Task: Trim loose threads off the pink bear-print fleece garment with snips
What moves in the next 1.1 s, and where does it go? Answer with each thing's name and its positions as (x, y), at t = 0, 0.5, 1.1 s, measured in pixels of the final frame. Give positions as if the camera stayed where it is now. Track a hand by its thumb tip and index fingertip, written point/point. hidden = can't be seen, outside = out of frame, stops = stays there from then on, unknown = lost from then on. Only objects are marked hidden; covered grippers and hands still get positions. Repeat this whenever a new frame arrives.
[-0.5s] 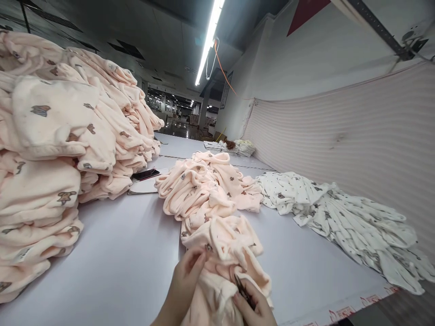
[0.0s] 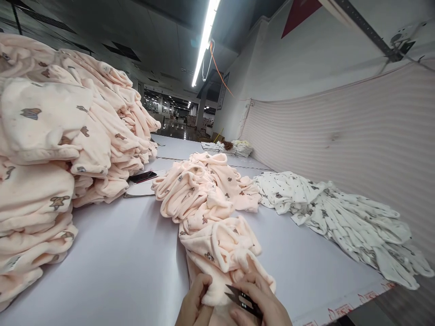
black thread snips: (245, 302) (246, 294) (245, 286)
left hand: (215, 292)/(216, 292) (216, 290)/(218, 286) (207, 261)/(227, 273)
right hand: (235, 306)/(230, 290) (244, 286)/(238, 278) (236, 285)/(231, 277)

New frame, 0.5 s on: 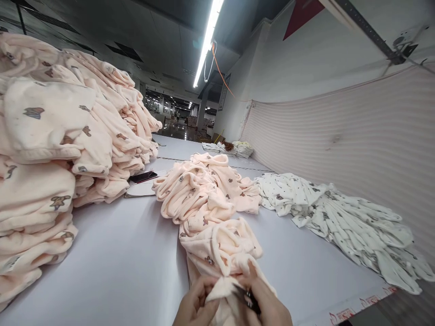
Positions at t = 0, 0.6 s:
left hand: (217, 293)/(220, 289) (208, 264)/(229, 276)
right hand: (246, 290)/(240, 281) (237, 288)/(232, 280)

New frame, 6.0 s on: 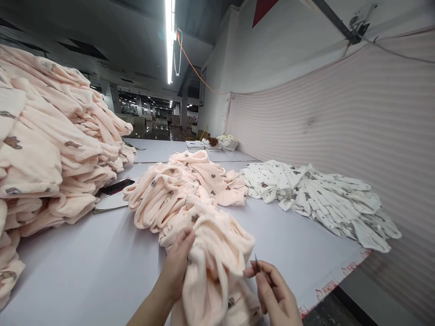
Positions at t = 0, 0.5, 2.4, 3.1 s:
black thread snips: (259, 271) (213, 303) hidden (221, 288)
pink bear-print fleece garment: (214, 267) (215, 267) hidden (202, 284)
left hand: (197, 232)/(197, 236) (212, 223)/(216, 218) unknown
right hand: (257, 272)/(251, 267) (224, 314)/(212, 305) unknown

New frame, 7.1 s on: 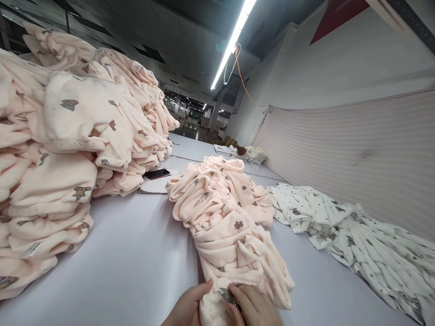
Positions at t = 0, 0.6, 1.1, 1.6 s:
pink bear-print fleece garment: (224, 290) (225, 290) (226, 294) (241, 290)
left hand: (224, 281)/(231, 279) (217, 282)/(229, 281) (209, 262)/(237, 285) (234, 299)/(231, 279)

